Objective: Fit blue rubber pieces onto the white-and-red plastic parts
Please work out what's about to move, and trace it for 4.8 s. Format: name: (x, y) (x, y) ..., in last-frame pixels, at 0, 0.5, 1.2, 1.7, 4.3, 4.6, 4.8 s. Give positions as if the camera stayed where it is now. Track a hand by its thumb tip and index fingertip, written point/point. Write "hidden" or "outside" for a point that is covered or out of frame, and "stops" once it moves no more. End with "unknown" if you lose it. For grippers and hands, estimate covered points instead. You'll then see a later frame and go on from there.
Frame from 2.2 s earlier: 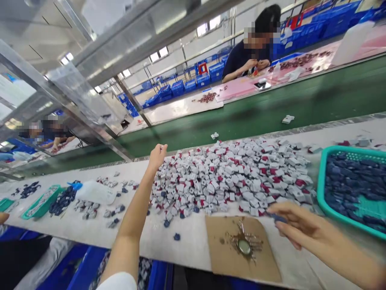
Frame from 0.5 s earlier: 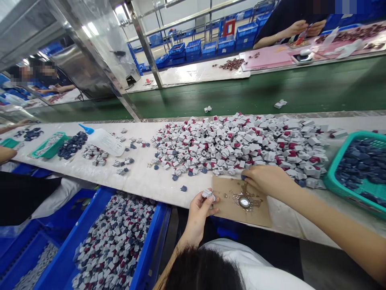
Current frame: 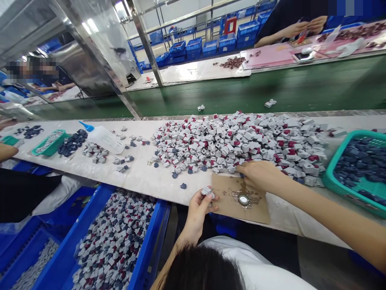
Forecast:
white-and-red plastic part: (207, 192) (223, 196) (221, 203) (192, 195) (151, 165) stops
blue rubber piece: (243, 183) (244, 195) (235, 202) (270, 195) hidden hidden hidden
left hand: (213, 193)/(211, 188) (238, 199)/(236, 197) (237, 208)/(230, 201) (214, 199)/(209, 190) (147, 162)/(150, 158) (138, 161)/(145, 160) (142, 160)/(149, 161)
right hand: (248, 172)/(243, 175) (244, 196)/(242, 191) (240, 206)/(243, 210) (266, 199)/(263, 204) (185, 118)/(187, 119) (196, 105)/(189, 104) (236, 96)/(237, 93)

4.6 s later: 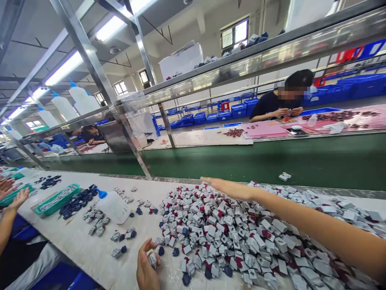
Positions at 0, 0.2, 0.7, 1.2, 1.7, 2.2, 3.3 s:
white-and-red plastic part: (153, 259) (155, 254) (158, 259) outside outside outside outside
left hand: (144, 248)/(152, 241) (149, 245)/(156, 242) (154, 253)/(156, 244) outside/(212, 272) outside/(242, 286) outside outside
right hand: (212, 181)/(205, 176) (249, 169)/(249, 164) (248, 193)/(238, 184) outside outside outside outside

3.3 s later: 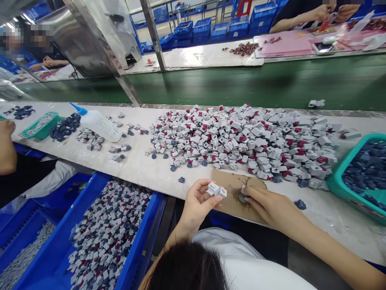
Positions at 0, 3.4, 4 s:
white-and-red plastic part: (316, 103) (234, 193) (204, 208)
blue rubber piece: hidden (295, 202) (243, 200)
left hand: (223, 196)/(213, 185) (226, 176)/(222, 169) (210, 208)/(208, 200)
right hand: (248, 198)/(246, 203) (298, 206)/(284, 194) (245, 202)/(240, 199)

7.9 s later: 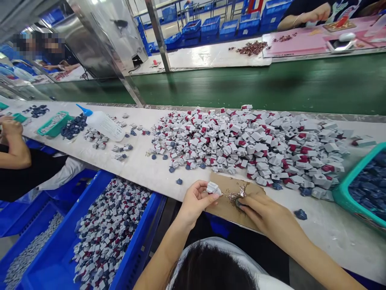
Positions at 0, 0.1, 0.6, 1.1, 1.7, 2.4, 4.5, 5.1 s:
white-and-red plastic part: (213, 188) (215, 190) (222, 195) (226, 200) (231, 201) (252, 218) hidden hidden
blue rubber piece: (239, 203) (239, 201) (240, 198) (239, 204) (242, 205) (257, 241) hidden hidden
left hand: (222, 194)/(212, 188) (223, 196)/(213, 190) (230, 203)/(218, 195) (237, 212)/(222, 201) (237, 214)/(227, 201) (249, 216)/(258, 220) (159, 132)/(158, 128) (251, 105)/(248, 103)
right hand: (244, 205)/(241, 207) (245, 204)/(242, 207) (242, 203)/(243, 197) (243, 211)/(247, 216) (244, 212)/(245, 214) (278, 187)/(242, 192) unknown

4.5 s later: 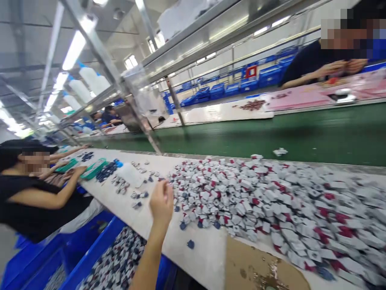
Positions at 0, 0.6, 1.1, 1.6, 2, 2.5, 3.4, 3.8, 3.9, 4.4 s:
white-and-red plastic part: (280, 151) (280, 151) (267, 149) (258, 164) (243, 190) (213, 281) outside outside outside outside
left hand: (174, 188)/(174, 182) (264, 158)/(261, 154) (259, 154)/(254, 150) (260, 148)/(257, 145) (245, 184)/(239, 176) (223, 277)/(220, 265) outside/(227, 274) outside/(231, 283) outside/(234, 286) outside/(249, 289)

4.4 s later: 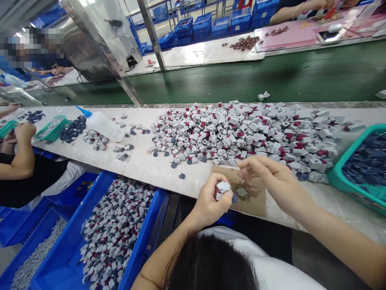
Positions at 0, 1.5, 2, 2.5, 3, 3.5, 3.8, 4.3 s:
white-and-red plastic part: (264, 96) (264, 96) (250, 73) (266, 57) (193, 157) (215, 192) (213, 193) (214, 190)

